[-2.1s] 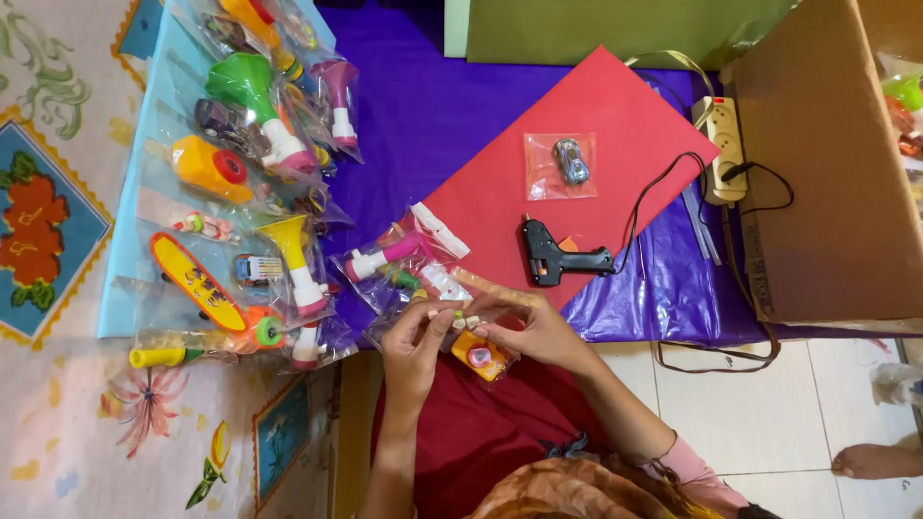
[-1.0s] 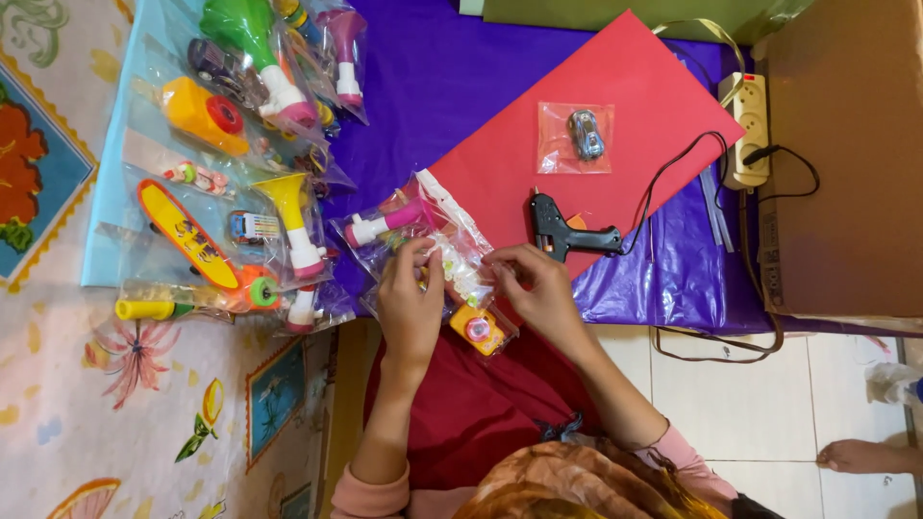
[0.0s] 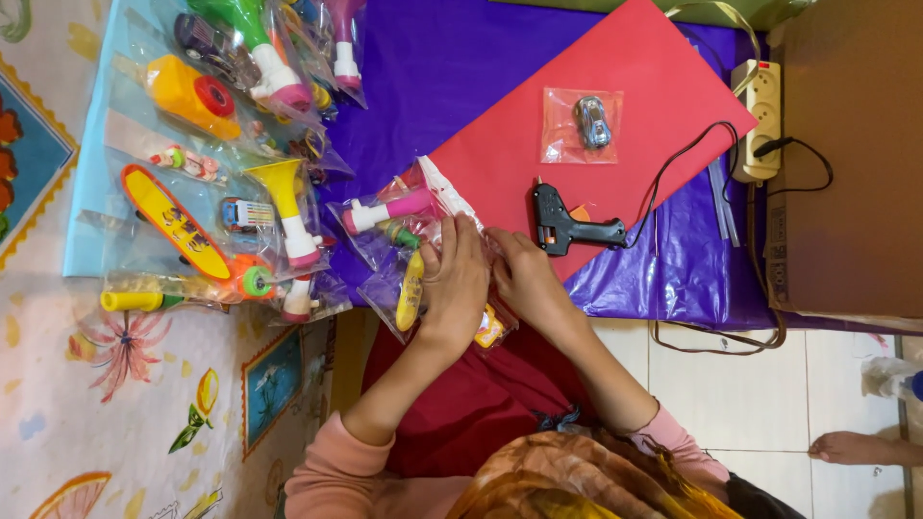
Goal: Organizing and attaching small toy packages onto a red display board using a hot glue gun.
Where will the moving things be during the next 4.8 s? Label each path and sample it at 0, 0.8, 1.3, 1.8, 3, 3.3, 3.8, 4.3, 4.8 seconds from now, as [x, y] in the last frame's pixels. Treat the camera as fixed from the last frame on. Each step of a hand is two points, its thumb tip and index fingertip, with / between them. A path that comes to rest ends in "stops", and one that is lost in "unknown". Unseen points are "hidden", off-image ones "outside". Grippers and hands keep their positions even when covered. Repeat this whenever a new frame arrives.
black hot glue gun: [564, 226] [564, 226] [564, 226] [564, 226] [564, 226] [564, 226] [564, 226] [549, 220] [539, 221]
left hand: [475, 258]/[471, 224] [460, 256]/[467, 220] [460, 243]/[457, 210] [441, 254]/[419, 238] [455, 241]/[458, 215] [459, 246]/[459, 221] [458, 248]/[456, 233] [461, 244]/[458, 226] [475, 254]/[463, 222]
right hand: [498, 262]/[487, 234] [506, 257]/[487, 229] [500, 256]/[492, 242] [492, 256]/[485, 224] [485, 250]/[469, 224] [486, 249]/[467, 225] [540, 242]/[517, 214] [571, 246]/[561, 202] [548, 252]/[546, 213]

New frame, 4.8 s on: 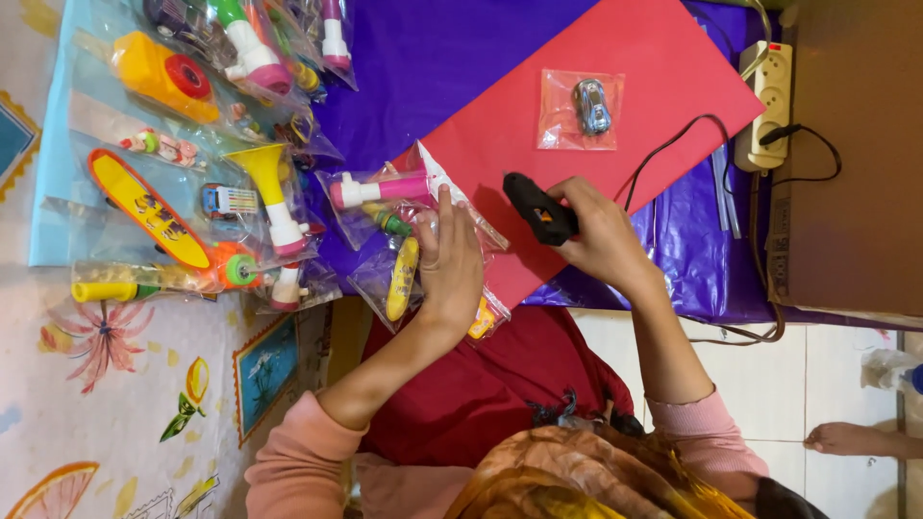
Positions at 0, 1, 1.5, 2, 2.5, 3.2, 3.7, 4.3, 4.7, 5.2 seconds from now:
black hot glue gun: [542, 211] [505, 181] stops
left hand: [475, 242]/[463, 210] [460, 237]/[459, 214] stops
right hand: [550, 242]/[549, 202] [490, 201]/[502, 226] [489, 205]/[503, 228] [488, 204]/[507, 229] [490, 204]/[514, 228] [491, 205]/[515, 231] [492, 207]/[513, 228] [495, 205]/[514, 226] stops

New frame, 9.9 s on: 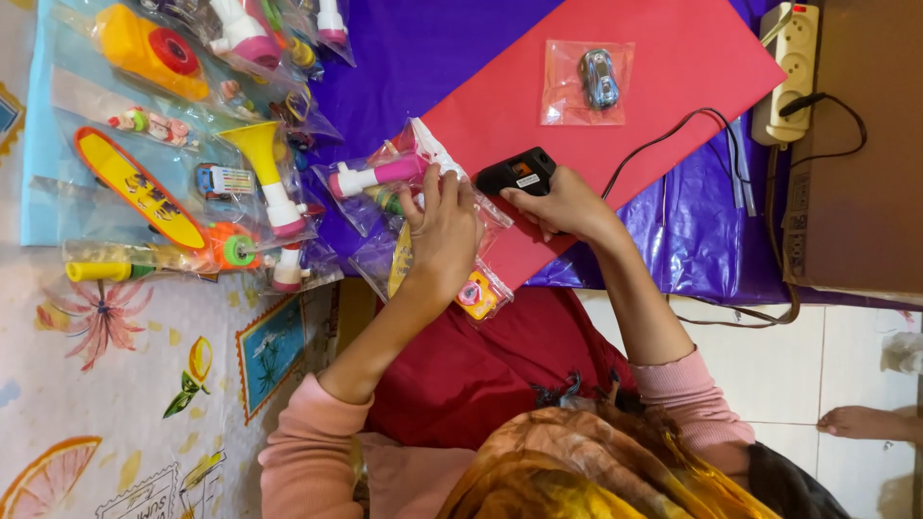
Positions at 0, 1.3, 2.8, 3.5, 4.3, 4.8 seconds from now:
left hand: [468, 209]/[465, 182] [471, 208]/[469, 164] [473, 213]/[468, 160] [481, 218]/[468, 164] [475, 207]/[478, 181] [476, 214]/[477, 196]
right hand: [515, 199]/[529, 214] [517, 201]/[530, 217] [521, 205]/[534, 220] [521, 206]/[540, 229] [521, 211]/[534, 228] [520, 212]/[543, 234]

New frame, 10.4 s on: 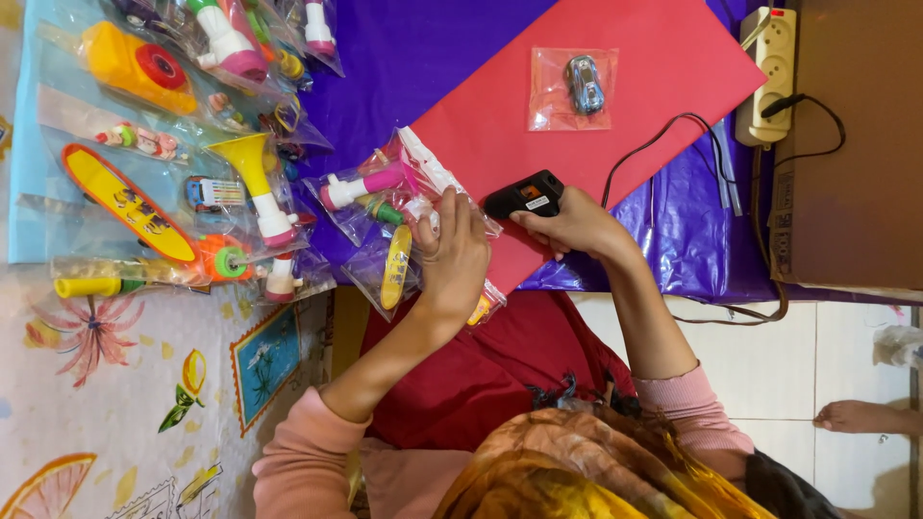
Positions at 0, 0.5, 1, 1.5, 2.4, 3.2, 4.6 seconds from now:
left hand: [475, 227]/[474, 208] [476, 231]/[473, 213] [479, 234]/[474, 214] [473, 235]/[473, 210] [479, 233]/[476, 205] [474, 230]/[479, 204] [487, 240]/[488, 178]

